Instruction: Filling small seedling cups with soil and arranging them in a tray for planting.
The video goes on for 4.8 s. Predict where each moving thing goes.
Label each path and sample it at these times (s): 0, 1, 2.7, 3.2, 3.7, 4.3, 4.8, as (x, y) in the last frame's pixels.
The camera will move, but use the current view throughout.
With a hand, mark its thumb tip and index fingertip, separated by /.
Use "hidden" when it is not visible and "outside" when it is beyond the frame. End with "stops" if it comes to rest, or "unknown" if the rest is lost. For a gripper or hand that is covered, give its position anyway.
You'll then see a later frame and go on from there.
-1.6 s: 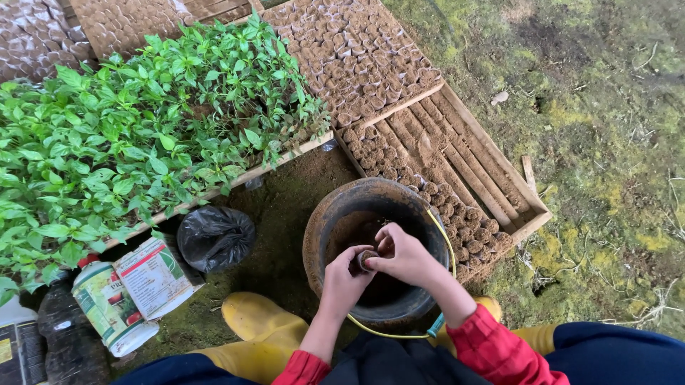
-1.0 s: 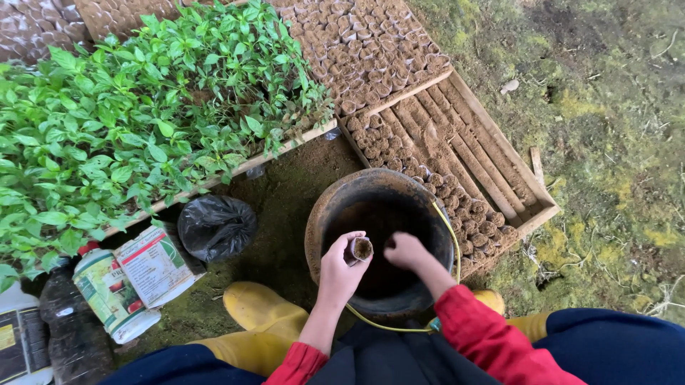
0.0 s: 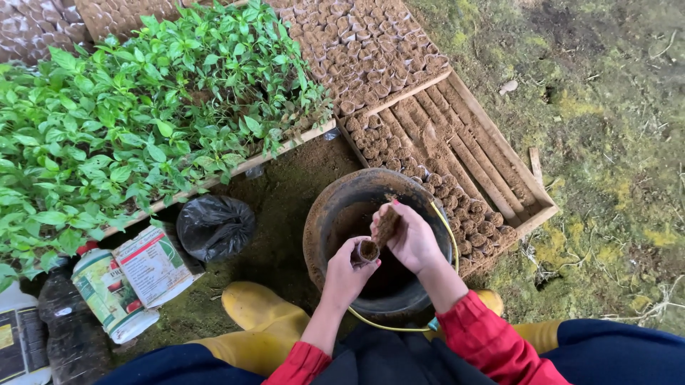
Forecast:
small plastic seedling cup: (366, 251) (362, 253) (466, 204) (469, 210) (477, 208) (489, 205) (489, 205)
right hand: (395, 200)/(382, 211) (398, 248)/(354, 224) (474, 213)/(472, 201) (479, 218)/(467, 207) (461, 177)/(459, 178) (377, 248)/(374, 238) (387, 250)/(384, 242)

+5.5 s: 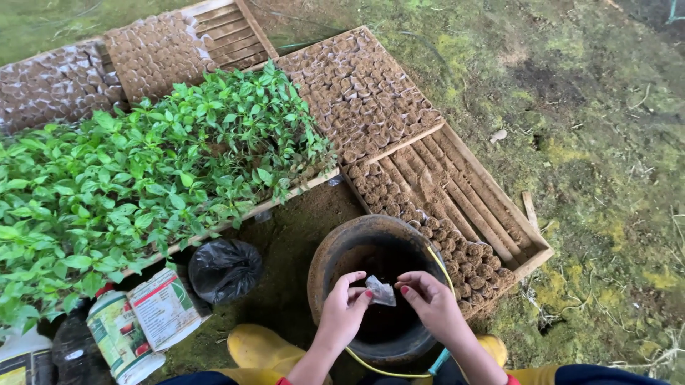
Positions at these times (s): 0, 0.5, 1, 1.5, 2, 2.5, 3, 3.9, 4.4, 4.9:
small plastic seedling cup: (380, 291) (381, 289) (379, 287) (383, 289) (380, 287) (371, 272) (367, 267) (370, 301) (372, 300) (376, 295)
left hand: (369, 296)/(365, 276) (371, 293)/(366, 275) (383, 300)/(368, 271) (382, 300)/(378, 288) (381, 301)/(374, 281) (358, 282)/(365, 280) (359, 273)/(362, 259) (361, 306)/(367, 302) (363, 307)/(372, 298) (368, 307)/(377, 293)
right hand: (404, 293)/(398, 281) (395, 296)/(395, 281) (390, 303)/(391, 278) (394, 299)/(395, 277) (393, 297)/(390, 276) (395, 271)/(387, 261) (376, 308)/(374, 300) (395, 250)/(394, 266) (396, 251)/(391, 274) (397, 252)/(391, 275)

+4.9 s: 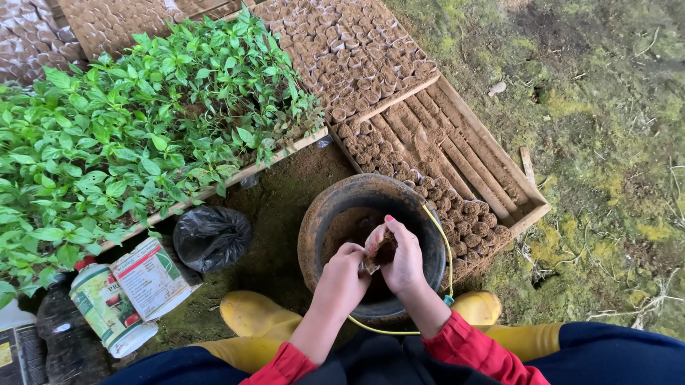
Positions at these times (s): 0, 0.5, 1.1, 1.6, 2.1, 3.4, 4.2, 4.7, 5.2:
small plastic seedling cup: (369, 264) (369, 261) (369, 258) (375, 257) (368, 259) (372, 256) (358, 251) (363, 253) (362, 256)
left hand: (361, 276)/(371, 262) (363, 269)/(370, 254) (364, 267)/(372, 249) (367, 268)/(374, 250) (369, 270)/(371, 251) (382, 265)/(381, 241) (371, 260)/(365, 240) (371, 263)/(369, 245) (373, 263)/(370, 244)
right hand: (391, 220)/(385, 243) (385, 227)/(380, 231) (375, 253)/(380, 252) (400, 214)/(395, 231) (395, 226)/(379, 246) (385, 251)/(383, 227) (350, 282)/(353, 275) (389, 212)/(382, 224) (383, 210)/(368, 235)

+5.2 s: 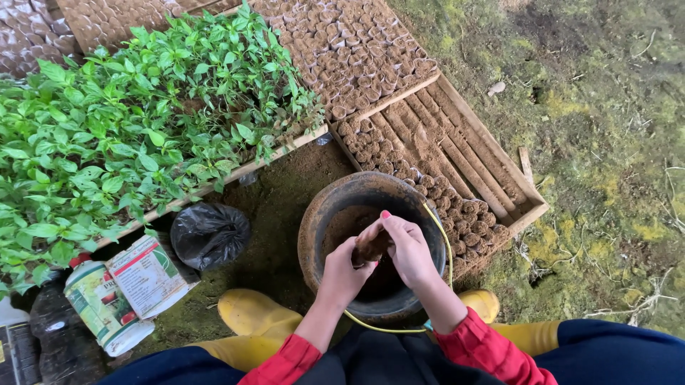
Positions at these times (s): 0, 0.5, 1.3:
small plastic seedling cup: (362, 256) (361, 256) (422, 234)
left hand: (373, 263)/(370, 244) (367, 268)/(364, 235) (362, 291)/(357, 252)
right hand: (384, 210)/(369, 235) (381, 271)/(363, 234) (436, 239)/(418, 235)

